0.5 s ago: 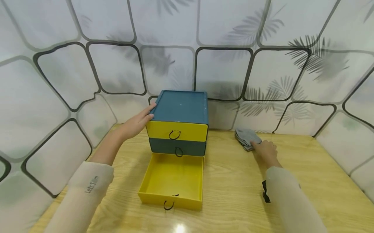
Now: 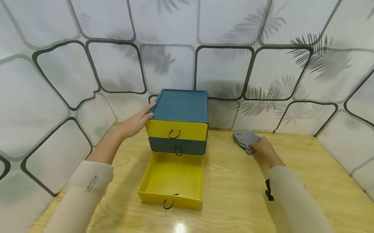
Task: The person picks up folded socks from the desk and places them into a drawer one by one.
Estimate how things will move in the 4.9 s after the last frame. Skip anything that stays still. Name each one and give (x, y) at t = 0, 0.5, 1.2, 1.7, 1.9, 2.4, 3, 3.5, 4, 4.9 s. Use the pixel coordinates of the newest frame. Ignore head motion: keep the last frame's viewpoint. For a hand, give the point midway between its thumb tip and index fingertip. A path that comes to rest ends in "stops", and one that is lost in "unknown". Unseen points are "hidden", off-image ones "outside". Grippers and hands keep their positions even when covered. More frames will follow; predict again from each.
folded gray socks: (246, 140) (247, 143) (245, 153) (243, 158) (244, 159) (243, 160) (243, 162) (239, 165) (230, 169) (190, 178)
right hand: (254, 145) (257, 143) (250, 152) (248, 152) (246, 151) (246, 150) (245, 150) (241, 152) (231, 155) (194, 163)

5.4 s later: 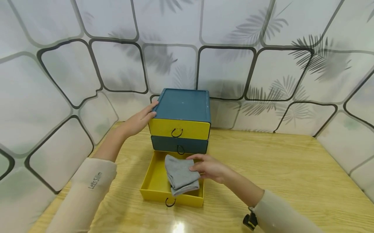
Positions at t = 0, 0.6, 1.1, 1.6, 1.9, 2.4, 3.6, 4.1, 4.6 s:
yellow plastic drawer with black loop handle: (169, 181) (169, 181) (169, 181) (169, 181) (170, 180) (171, 179) (174, 173) (175, 168) (175, 163)
right hand: (188, 163) (185, 166) (186, 171) (173, 198) (168, 208) (170, 207) (177, 188) (179, 180) (179, 172)

